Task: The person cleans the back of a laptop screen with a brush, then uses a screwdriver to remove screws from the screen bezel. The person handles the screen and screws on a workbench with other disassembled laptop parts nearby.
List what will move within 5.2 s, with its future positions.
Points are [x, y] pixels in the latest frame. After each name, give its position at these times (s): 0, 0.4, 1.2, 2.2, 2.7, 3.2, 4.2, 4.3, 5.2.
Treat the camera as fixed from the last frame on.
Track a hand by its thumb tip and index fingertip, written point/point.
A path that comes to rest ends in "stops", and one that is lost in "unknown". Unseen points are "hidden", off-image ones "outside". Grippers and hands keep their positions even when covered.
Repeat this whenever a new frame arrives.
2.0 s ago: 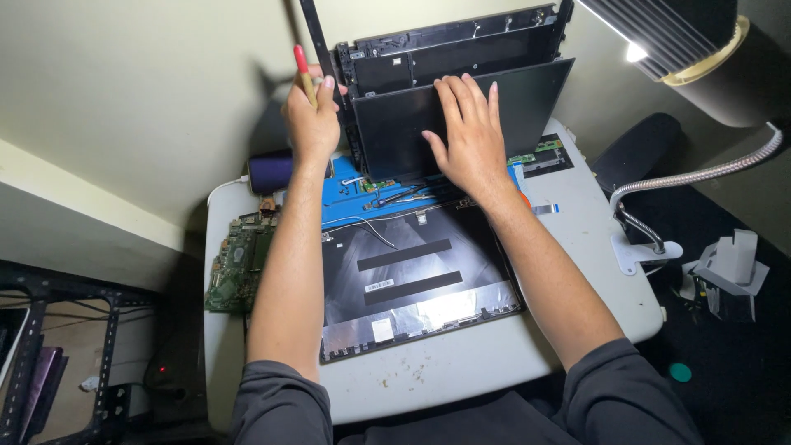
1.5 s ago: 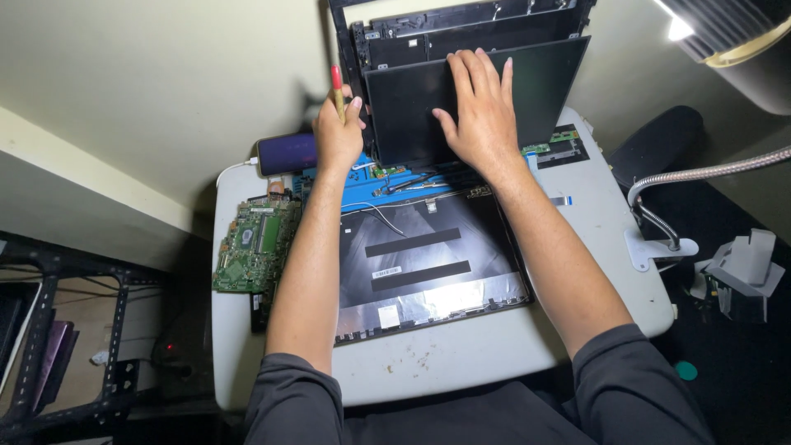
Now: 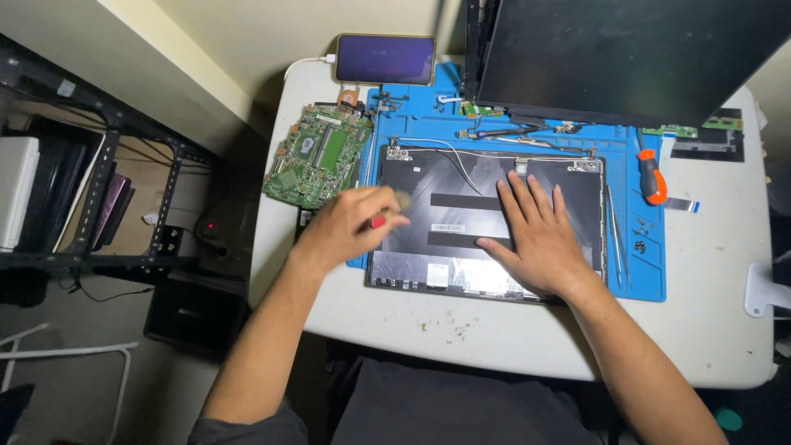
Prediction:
wooden brush with red tip: [389, 211] [405, 164] [444, 179] [609, 170] [537, 129] [626, 161] [510, 274] [446, 263] [351, 152]
left hand: [402, 222]/[396, 219] [410, 167]/[403, 163] [445, 186]/[440, 193] [603, 176]/[593, 176] [543, 128]/[526, 138] [616, 169]/[599, 168] [517, 279]/[492, 285] [455, 266]/[440, 279] [371, 148]/[357, 169]
right hand: [475, 244]/[499, 187] [477, 243]/[496, 187] [520, 227]/[531, 179] [604, 199]/[596, 190] [601, 204]/[596, 190] [602, 208]/[597, 192] [594, 201]/[593, 184] [591, 199]/[589, 185] [462, 236]/[467, 191]

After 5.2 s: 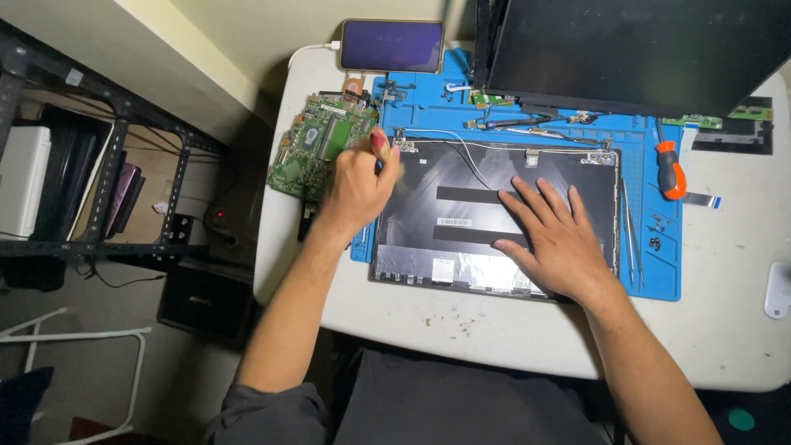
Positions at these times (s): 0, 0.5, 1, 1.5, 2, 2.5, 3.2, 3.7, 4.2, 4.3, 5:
wooden brush with red tip: [386, 156] [380, 260] [538, 216] [725, 233] [712, 228] [726, 234] stops
long metal hinge bracket: [379, 114] [379, 114] [379, 114] [379, 114] [379, 114] [379, 114] [389, 130] [451, 216] [558, 264] [574, 277] [654, 253]
left hand: [404, 151]/[388, 172] [394, 249]/[392, 259] [471, 245]/[464, 225] [472, 248]/[478, 258] [472, 255]/[468, 262] [389, 169]/[375, 156] [383, 147]/[381, 144] [450, 225]/[454, 222] [543, 290]/[546, 292] [566, 299]/[555, 288] [650, 168]/[659, 160]
right hand: [496, 243]/[501, 194] [505, 244]/[512, 201] [581, 251]/[571, 231] [747, 273]/[744, 260] [732, 263]/[732, 255] [700, 235]/[699, 259] [654, 246]/[650, 287] [569, 246]/[575, 280] [564, 225]/[564, 215] [588, 219]/[587, 210] [650, 194]/[641, 183]

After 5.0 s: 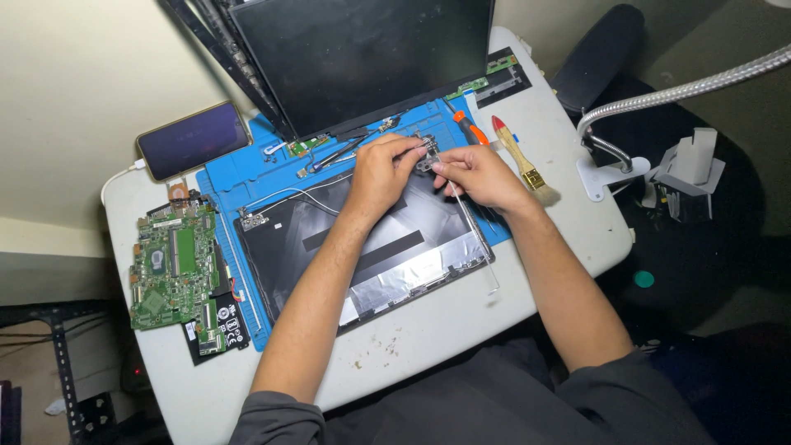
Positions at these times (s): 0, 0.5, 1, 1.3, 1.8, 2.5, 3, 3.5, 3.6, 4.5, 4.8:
long metal hinge bracket: [462, 208] [451, 197] [454, 190] [452, 195] [454, 199] [464, 203] [461, 204] [462, 201] [462, 200] stops
left hand: [422, 148]/[425, 140] [419, 136]/[422, 122] [413, 133]/[419, 130] [413, 135]/[418, 132] [413, 135]/[417, 134] [459, 268]/[465, 265] [465, 265]/[475, 261] [463, 262]/[475, 252] [463, 268]/[477, 257] [488, 289]/[472, 276] [489, 292]/[471, 274]
right hand: [436, 166]/[430, 159] [431, 149]/[427, 143] [445, 152]/[442, 147] [438, 168]/[434, 156] [438, 171]/[430, 157] [441, 190]/[437, 161] [442, 198]/[428, 152] [441, 200]/[427, 150] [441, 199]/[428, 150] [457, 209]/[425, 152] [454, 193]/[426, 149]

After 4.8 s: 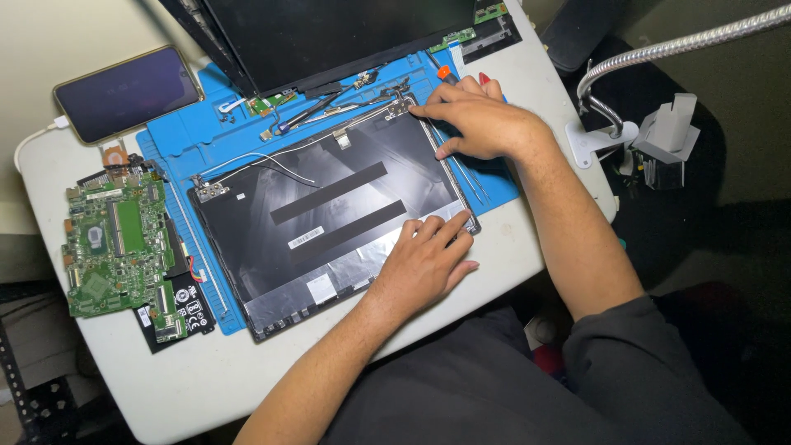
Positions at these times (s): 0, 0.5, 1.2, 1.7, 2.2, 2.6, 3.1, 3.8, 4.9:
long metal hinge bracket: [444, 163] [440, 161] [436, 164] [436, 163] [435, 161] [434, 163] [429, 164] [425, 163] [439, 176]
left hand: [477, 263]/[460, 245] [466, 254]/[456, 232] [431, 233]/[426, 221] [432, 237]/[426, 225] [434, 240]/[428, 228] [435, 241]/[426, 230] [436, 242]/[425, 234] [437, 241]/[427, 233] [398, 236]/[373, 247]
right hand: [440, 158]/[410, 110] [435, 152]/[407, 114] [441, 161]/[417, 114] [449, 176]/[418, 126] [448, 180]/[416, 124] [444, 178]/[415, 121] [419, 179]/[410, 116] [411, 173]/[405, 116] [421, 170]/[446, 172]

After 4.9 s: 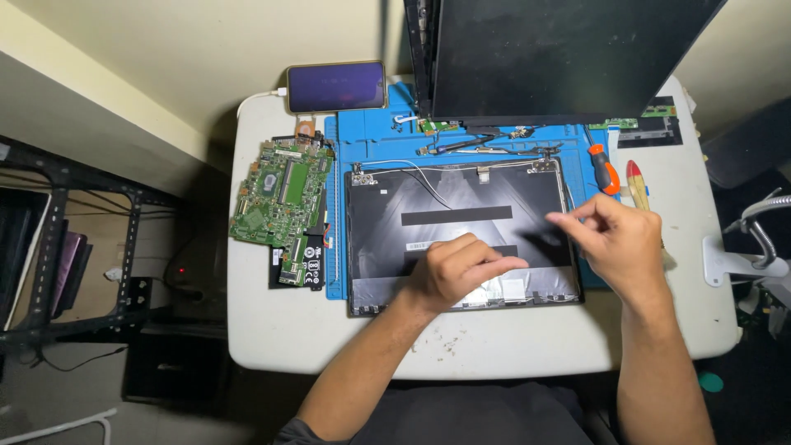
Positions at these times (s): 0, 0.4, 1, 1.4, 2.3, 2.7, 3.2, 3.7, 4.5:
wooden brush with red tip: [639, 195] [659, 221] [687, 212] [735, 169] stops
precision screwdriver with blue cap: [467, 145] [467, 145] [467, 145] [467, 145] [487, 140] [491, 139] [489, 142] [461, 134] [412, 178]
thin black display cable: [494, 133] [494, 133] [494, 133] [494, 133] [494, 133] [494, 133] [510, 126] [533, 102] [517, 116]
left hand: [520, 265]/[493, 267] [441, 276]/[404, 297] [446, 272]/[427, 290] [418, 245]/[408, 259] [480, 150]/[478, 141] [478, 145]/[472, 146] [464, 149]/[456, 163] [427, 147]/[434, 152] [367, 154]/[383, 156]
right hand: [552, 218]/[576, 227] [666, 230]/[640, 253] [636, 240]/[642, 230] [567, 256]/[575, 246] [511, 265]/[513, 258] [538, 220]/[544, 208] [536, 128]/[535, 112] [566, 106]/[571, 103] [699, 152]/[695, 155]

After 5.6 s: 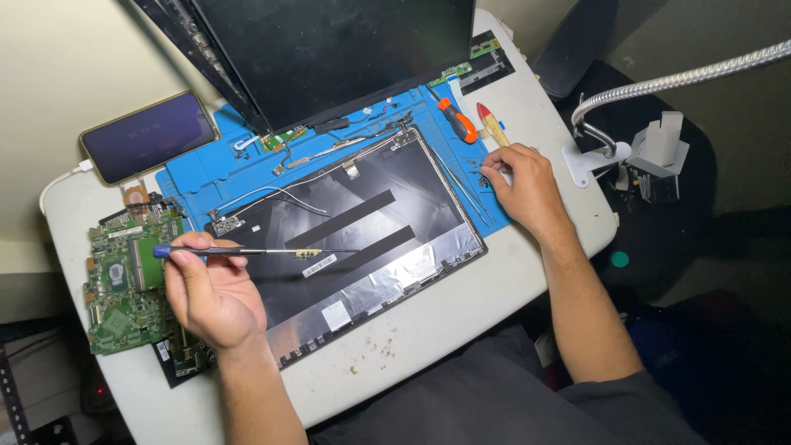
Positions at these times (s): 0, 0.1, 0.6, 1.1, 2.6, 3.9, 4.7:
precision screwdriver with blue cap: [250, 251] [250, 252] [256, 251] [333, 252] [328, 249] [442, 193] [423, 209]
tiny screw: hidden hidden [472, 174] [426, 232] [419, 223] [466, 225] [487, 221]
left hand: [169, 255]/[199, 248] [169, 255]/[199, 248] [175, 260]/[209, 250] [269, 269]/[290, 260] [276, 262]/[291, 254] [443, 182]/[436, 181] [400, 205]/[399, 198]
right hand: [485, 170]/[485, 165] [487, 167]/[486, 163] [474, 176]/[470, 168] [431, 224]/[426, 223] [420, 219]/[421, 219] [467, 228]/[463, 219] [482, 214]/[485, 200]

